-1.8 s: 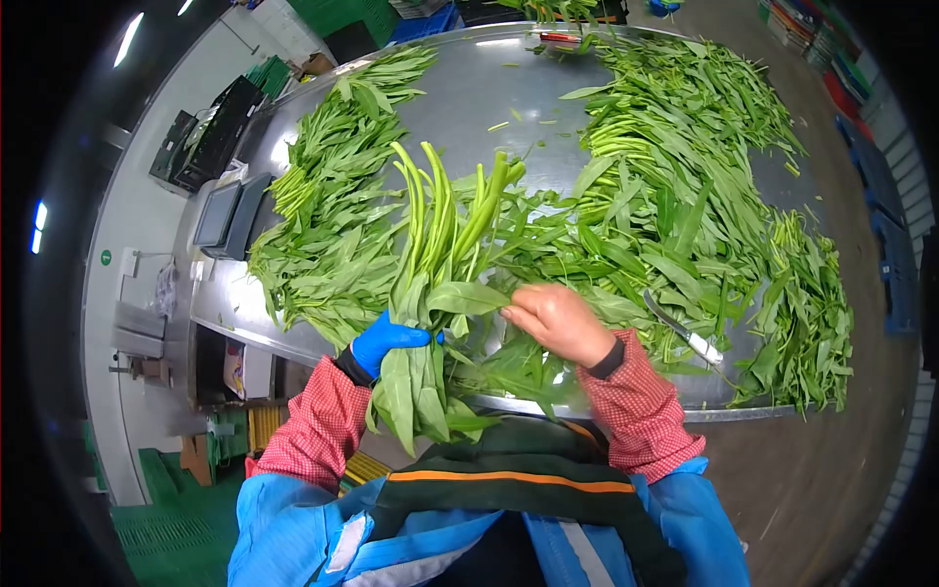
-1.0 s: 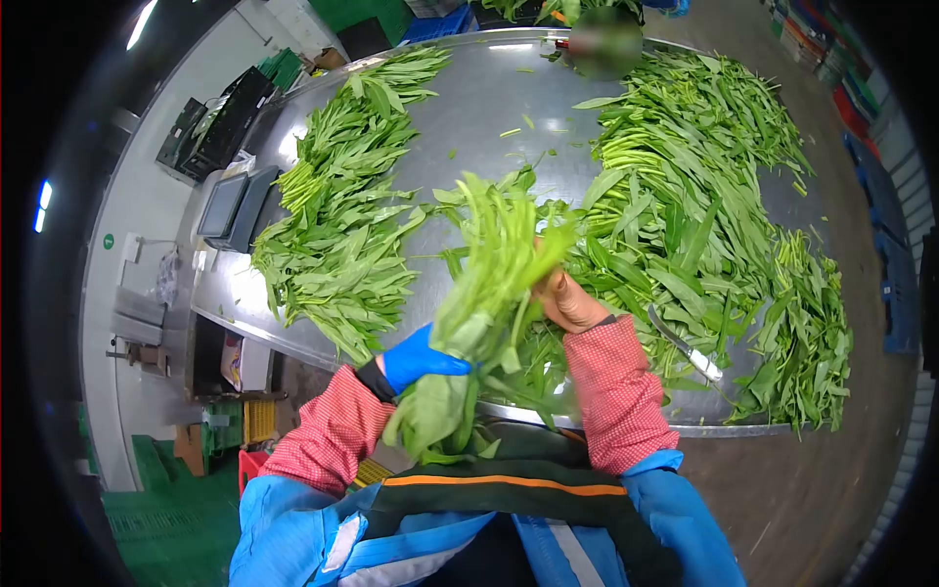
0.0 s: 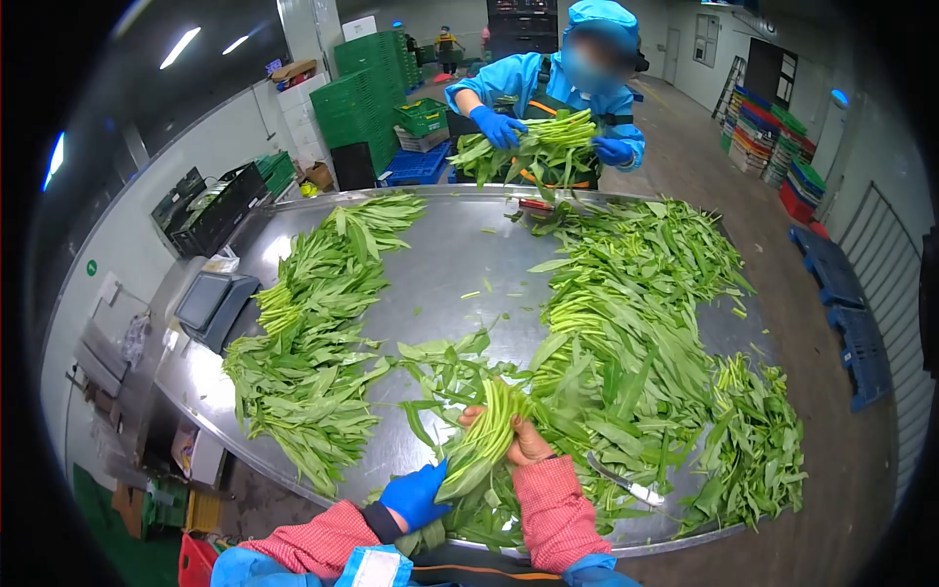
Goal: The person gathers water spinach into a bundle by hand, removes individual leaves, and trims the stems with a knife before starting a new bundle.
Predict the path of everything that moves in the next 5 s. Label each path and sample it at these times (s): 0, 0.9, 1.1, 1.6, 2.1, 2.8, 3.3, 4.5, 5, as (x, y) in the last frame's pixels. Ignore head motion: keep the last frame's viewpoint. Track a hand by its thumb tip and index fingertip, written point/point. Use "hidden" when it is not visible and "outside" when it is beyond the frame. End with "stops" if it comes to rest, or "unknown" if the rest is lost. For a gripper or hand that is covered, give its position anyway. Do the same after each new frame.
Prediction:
bundle of water spinach: (477, 448) (498, 368) (483, 361) (446, 430) (453, 436) stops
left hand: (451, 509)/(446, 466) (426, 476)/(414, 444) (405, 433)/(442, 445) (425, 478)/(456, 485) (424, 492)/(454, 492) (442, 501)/(455, 498) (448, 508)/(467, 505) (452, 530)/(471, 528) (465, 511)/(478, 502)
right hand: (516, 416)/(481, 395) (531, 329)/(537, 309) (447, 402)/(433, 390) (467, 497)/(464, 467) (484, 486)/(474, 489) (479, 483)/(462, 494) (485, 492)/(476, 496) (433, 527)/(437, 527) (479, 492)/(483, 499)

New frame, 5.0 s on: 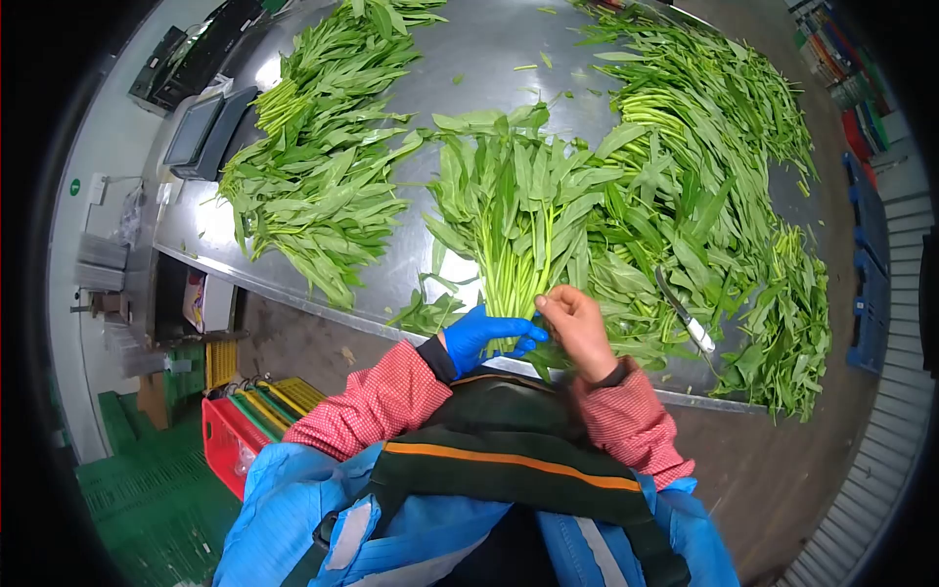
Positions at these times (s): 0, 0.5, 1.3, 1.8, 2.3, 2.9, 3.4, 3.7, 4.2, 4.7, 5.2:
bundle of water spinach: (516, 223) (513, 222) (388, 226) (342, 169) (456, 264) (274, 222) (270, 250) (290, 247) stops
left hand: (524, 323)/(536, 310) (528, 323)/(535, 307) (344, 264)/(342, 241) (363, 246)/(361, 232) (313, 327)/(335, 317) (227, 345)/(236, 338) (261, 322)/(271, 311) (290, 284)/(303, 274) (443, 273)/(457, 271) (576, 277)/(582, 279) (556, 261)/(560, 262)
right hand: (543, 297)/(544, 307) (483, 428)/(497, 416) (564, 270)/(562, 281) (500, 344)/(511, 327) (346, 307)/(298, 245) (193, 245)/(188, 222) (204, 243)/(200, 218) (291, 234)/(289, 218) (462, 253)/(467, 242) (701, 200)/(712, 190) (676, 103)/(682, 65)

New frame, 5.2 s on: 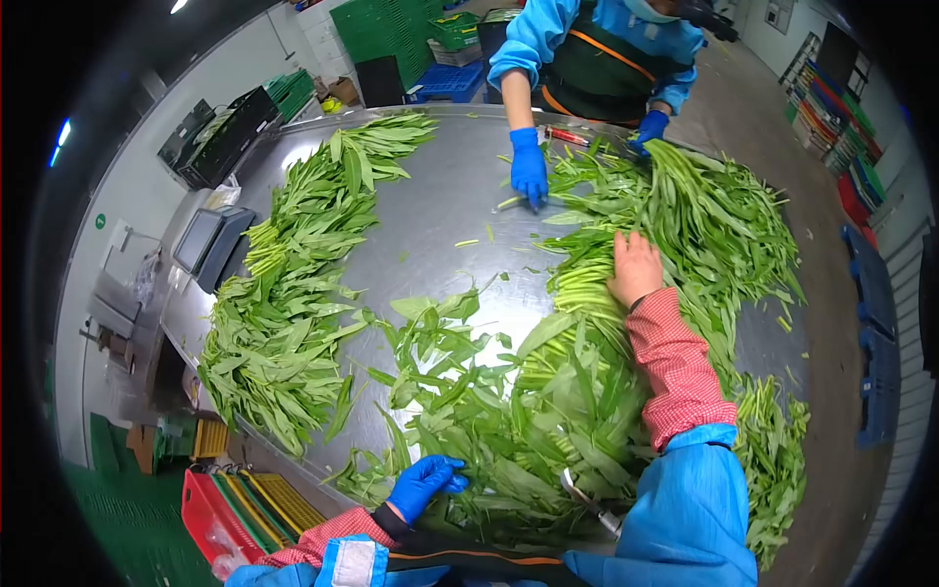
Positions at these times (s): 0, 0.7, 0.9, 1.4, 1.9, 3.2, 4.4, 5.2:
bundle of water spinach: (631, 261) (631, 261) (625, 272) (629, 273) (701, 278) (699, 279) (561, 501) (397, 377)
left hand: (447, 469)/(458, 465) (459, 456)/(468, 453) (460, 456)/(468, 453) (460, 457)/(468, 454) (507, 437)/(521, 425) (572, 419)/(586, 409) (576, 498)/(604, 460) (499, 447)/(504, 410)
right hand: (615, 277)/(623, 229) (615, 291)/(622, 262) (611, 294)/(621, 242) (609, 272)/(616, 244) (693, 236)/(700, 215) (698, 236)/(716, 201) (539, 517)/(601, 467) (608, 534)/(622, 526)

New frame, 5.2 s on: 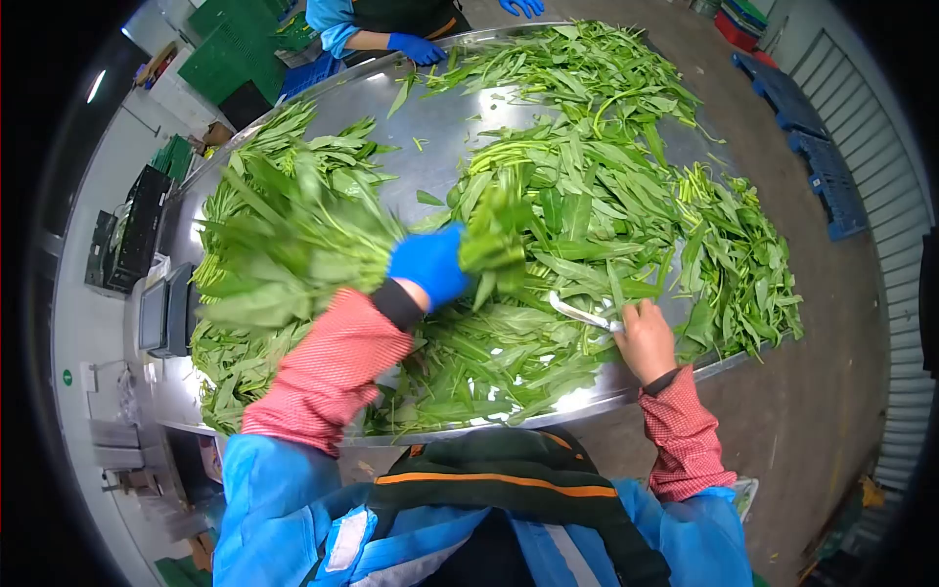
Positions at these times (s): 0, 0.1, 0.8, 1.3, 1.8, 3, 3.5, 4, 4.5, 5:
bundle of water spinach: (359, 249) (403, 296) (402, 303) (391, 310) (313, 301) (406, 289) (354, 305) (338, 319) (364, 340) (339, 342)
white-handled knife: (599, 320) (598, 322) (520, 316) (546, 368) (572, 336) stops
left hand: (472, 273)/(460, 241) (490, 305)/(474, 290) (482, 309)/(476, 301) (482, 307)/(469, 295) (268, 228)/(292, 202) (388, 346)/(350, 300) (323, 339)/(298, 288) (311, 357)/(279, 311) (311, 366)/(304, 316) (298, 373)/(290, 327)
right hand: (622, 329)/(629, 313) (621, 333)/(625, 322) (525, 333)/(535, 327) (548, 381)/(559, 371) (445, 329)/(485, 230) (430, 305)/(417, 300) (511, 234)/(480, 242) (505, 214)/(498, 210) (427, 291)/(412, 302) (526, 213)/(510, 201)

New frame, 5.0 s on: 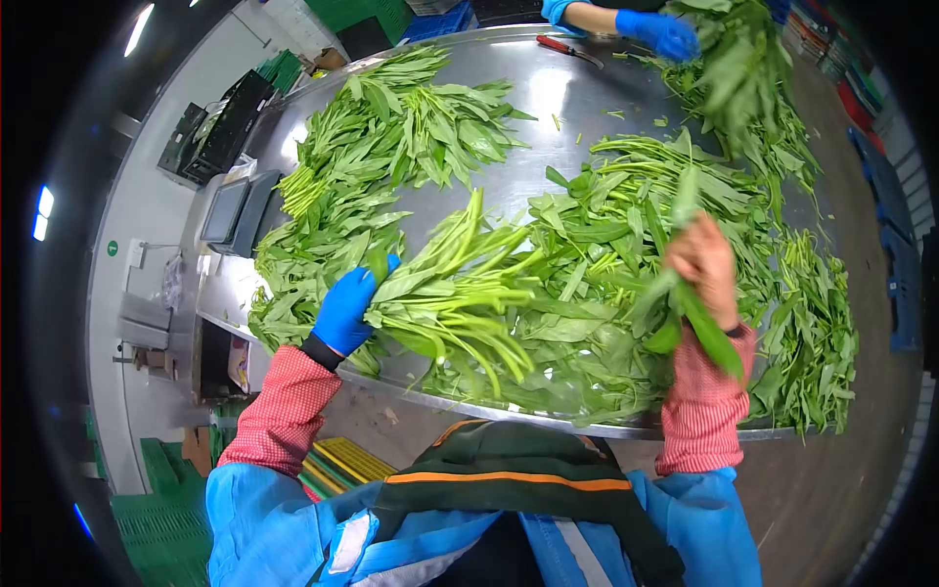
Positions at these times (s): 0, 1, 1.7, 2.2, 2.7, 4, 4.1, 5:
bundle of water spinach: (440, 293) (456, 310) (465, 294) (465, 297) (471, 312) (484, 321) (486, 314) (464, 300)
left hand: (383, 312)/(393, 262) (397, 325)/(404, 271) (411, 306)/(412, 251) (417, 311)/(415, 251) (409, 318)/(426, 268) (425, 285)/(463, 255) (415, 289)/(454, 253) (382, 307)/(404, 261)
right hand: (685, 230)/(668, 213) (622, 234)/(618, 223) (530, 302)/(528, 268) (539, 279)/(543, 269) (604, 249)/(612, 244) (531, 259)/(533, 251) (562, 236)/(561, 223) (571, 290)/(595, 248)

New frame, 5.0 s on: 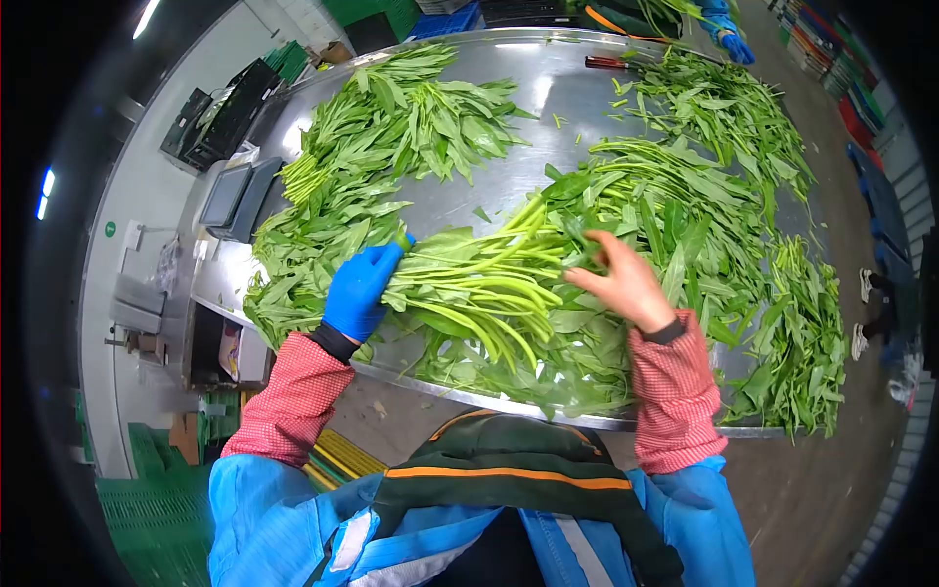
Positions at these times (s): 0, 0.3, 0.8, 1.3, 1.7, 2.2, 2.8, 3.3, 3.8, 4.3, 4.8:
bundle of water spinach: (462, 282) (445, 281) (436, 274) (429, 282) (435, 279) (424, 277) (410, 285) (386, 284) (385, 284) (398, 286) (480, 306)
left hand: (382, 286)/(407, 240) (406, 300)/(398, 250) (425, 309)/(420, 274) (425, 313)/(422, 274) (424, 312)/(423, 274) (419, 307)/(421, 283) (412, 324)/(420, 290) (382, 316)/(412, 305) (370, 334)/(411, 315) (387, 331)/(420, 311) (464, 358)/(472, 303)
right hand: (567, 276)/(591, 237) (625, 222)/(626, 223) (549, 275)/(544, 242) (673, 215)/(661, 218) (625, 215)/(610, 228) (529, 290)/(526, 265) (623, 264)/(622, 282) (523, 337)/(510, 332) (503, 293)/(481, 303) (480, 329)/(469, 371) (583, 247)/(531, 224)

